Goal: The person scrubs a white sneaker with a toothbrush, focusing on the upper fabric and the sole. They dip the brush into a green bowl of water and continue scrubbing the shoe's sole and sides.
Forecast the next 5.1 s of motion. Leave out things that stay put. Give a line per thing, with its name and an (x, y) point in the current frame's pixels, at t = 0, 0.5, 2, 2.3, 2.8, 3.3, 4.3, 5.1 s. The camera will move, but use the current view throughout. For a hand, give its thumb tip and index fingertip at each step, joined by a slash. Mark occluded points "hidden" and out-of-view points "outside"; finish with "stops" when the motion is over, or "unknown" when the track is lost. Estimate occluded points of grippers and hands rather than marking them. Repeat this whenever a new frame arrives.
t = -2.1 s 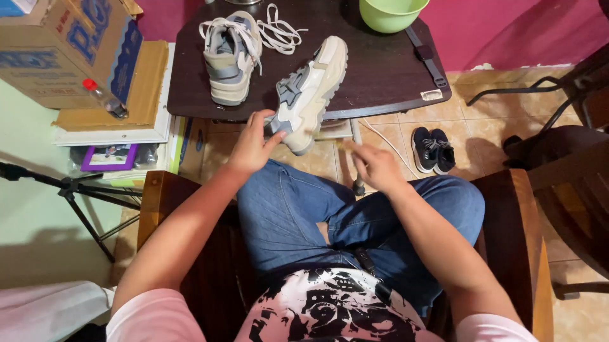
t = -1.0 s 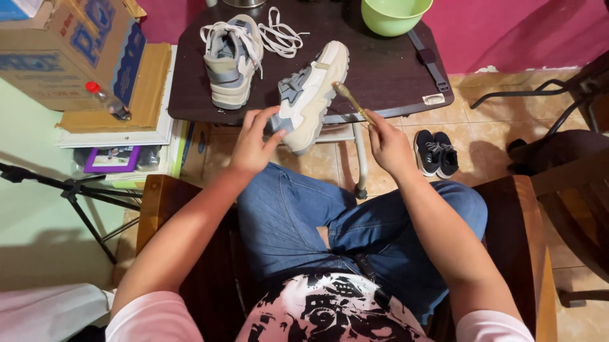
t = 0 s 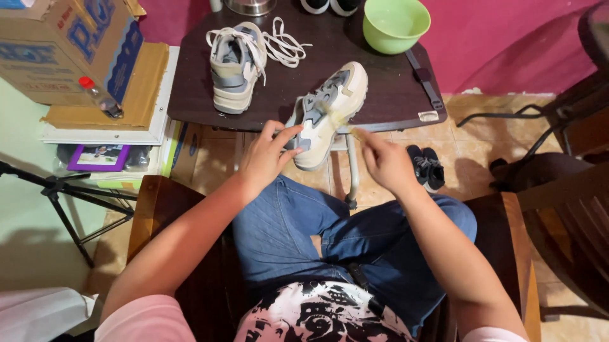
yellow toothbrush: (344, 124) (367, 107) (344, 132) (360, 137) (362, 122) (362, 137) (357, 126) (333, 132)
left hand: (299, 151)/(301, 129) (298, 136)/(306, 117) (321, 122)/(316, 109) (321, 124)/(317, 108) (326, 120)/(315, 113) (337, 125)/(317, 113) (332, 128)/(318, 113) (302, 146)/(271, 128)
right hand: (366, 149)/(357, 132) (381, 136)/(375, 120) (361, 156)/(355, 141) (368, 150)/(364, 138) (370, 148)/(367, 134) (368, 154)/(364, 136) (360, 155)/(360, 140) (344, 156)/(341, 143)

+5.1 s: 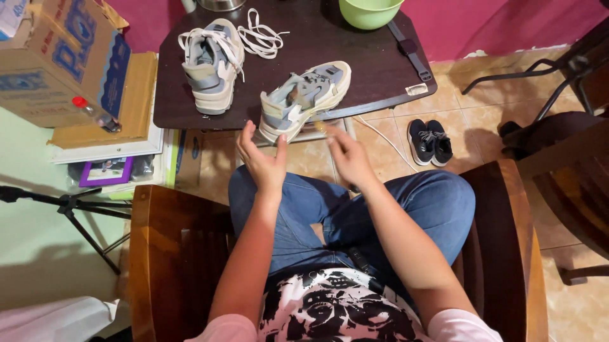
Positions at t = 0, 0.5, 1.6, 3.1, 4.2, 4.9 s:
yellow toothbrush: (314, 118) (339, 133) (299, 181) (304, 187) (363, 236) (451, 265)
left hand: (283, 136)/(249, 122) (298, 182)/(285, 171) (286, 169)/(274, 164) (259, 250)/(260, 223) (258, 290)/(252, 259) outside
right hand: (329, 140)/(324, 128) (343, 154)/(340, 154) (304, 192)/(308, 197) (309, 206)/(311, 212) (386, 251)/(391, 243) (467, 300)/(454, 291)

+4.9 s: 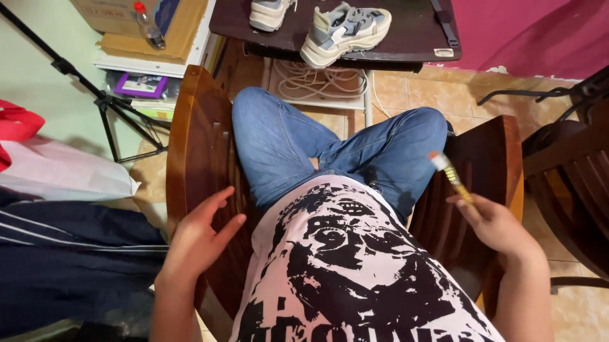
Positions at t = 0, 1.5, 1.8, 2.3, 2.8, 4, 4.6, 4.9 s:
unlaced white and grey sneaker: (344, 33) (344, 33) (344, 33) (350, 30) (356, 24) (348, 21) (348, 24) (349, 17)
yellow toothbrush: (452, 177) (439, 169) (425, 86) (413, 18) (393, 23) (364, 23) (353, 27) (342, 43)
left hand: (241, 219)/(231, 188) (296, 141)/(295, 124) (332, 59)/(334, 49) (335, 34)/(312, 14) (340, 21)/(318, 5) (325, 1)/(311, 6) (316, 2)/(311, 21) outside/(309, 6)
right hand: (460, 203)/(449, 203) (448, 197)/(434, 192) (425, 102)/(423, 108) (407, 42)/(410, 34) (394, 49)/(401, 34) (367, 53)/(370, 38) (363, 57)/(362, 42) (357, 69)/(353, 55)

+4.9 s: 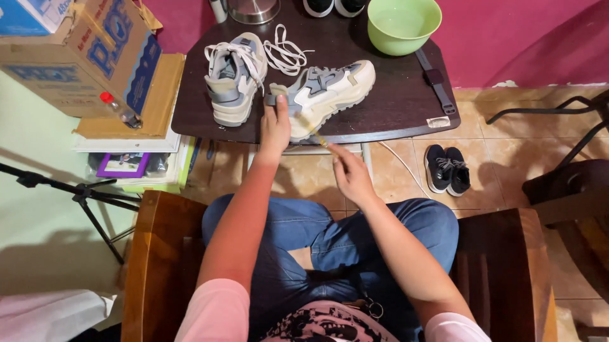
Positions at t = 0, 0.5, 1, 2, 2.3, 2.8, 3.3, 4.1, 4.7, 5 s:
unlaced white and grey sneaker: (321, 96) (334, 110) (330, 118) (332, 117) (329, 118) (328, 118) (331, 120) stops
yellow toothbrush: (314, 134) (337, 141) (352, 155) (334, 158) (354, 156) (339, 163) (360, 155) (336, 179) (333, 170) (352, 157)
left hand: (281, 96)/(272, 95) (311, 116)/(305, 105) (334, 116)/(319, 118) (344, 135)/(327, 138) (343, 135)/(326, 138) (338, 133)/(324, 139) (338, 125)/(334, 148) (335, 123)/(332, 133) stops
right hand: (336, 160)/(329, 146) (351, 167)/(348, 152) (363, 181)/(358, 173) (359, 158)/(355, 157) (373, 160)/(366, 162) (362, 168)/(353, 170) (369, 173)/(360, 175) (343, 187)/(335, 190) (341, 185)/(335, 188) (357, 179)/(350, 181)

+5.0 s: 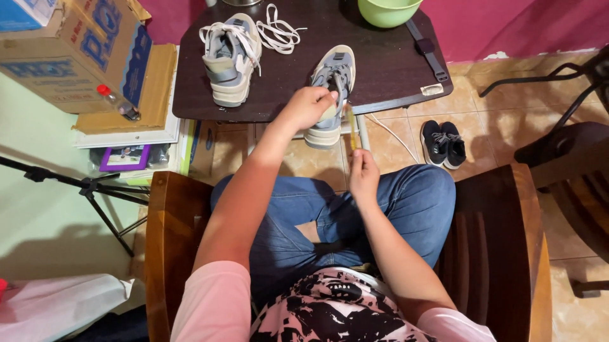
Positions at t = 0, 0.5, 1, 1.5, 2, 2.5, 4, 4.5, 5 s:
unlaced white and grey sneaker: (330, 94) (329, 96) (330, 95) (329, 96) (330, 96) (328, 95) (317, 88) stops
yellow toothbrush: (352, 128) (353, 120) (334, 137) (343, 133) (367, 137) (345, 154) (349, 126) (348, 116) (343, 145)
left hand: (336, 94)/(332, 105) (325, 76)/(338, 102) (321, 73)/(338, 98) (322, 75)/(337, 98) (343, 97)/(339, 100) (337, 120)/(333, 104) (309, 118)/(302, 101) (300, 114)/(293, 97) (303, 114)/(297, 97)
right hand: (358, 150)/(352, 153) (369, 139)/(365, 140) (349, 149)/(346, 148) (361, 148)/(357, 149) (379, 155)/(370, 157) (359, 169)/(353, 172) (366, 139)/(361, 142) (361, 129)/(358, 133) (343, 154)/(344, 153)

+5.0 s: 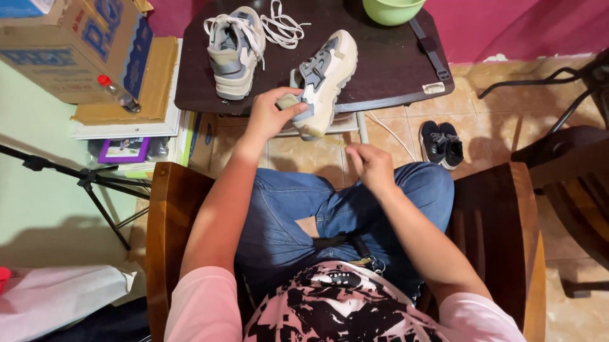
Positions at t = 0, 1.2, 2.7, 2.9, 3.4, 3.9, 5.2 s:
unlaced white and grey sneaker: (324, 84) (316, 80) (320, 77) (318, 78) stops
yellow toothbrush: (345, 141) (342, 121) (325, 107) (358, 81) (356, 89) (332, 136) (377, 107)
left hand: (308, 108)/(302, 91) (301, 105)/(295, 89) (301, 104)/(295, 87) (300, 104)/(294, 87) (294, 105)/(288, 89) (301, 104)/(296, 88) (319, 123)/(300, 99)
right hand: (345, 149)/(346, 149) (362, 130)/(359, 130) (349, 117)/(348, 116) (375, 100)/(373, 103) (374, 104)/(374, 105) (346, 139)/(347, 140) (386, 130)/(382, 133)

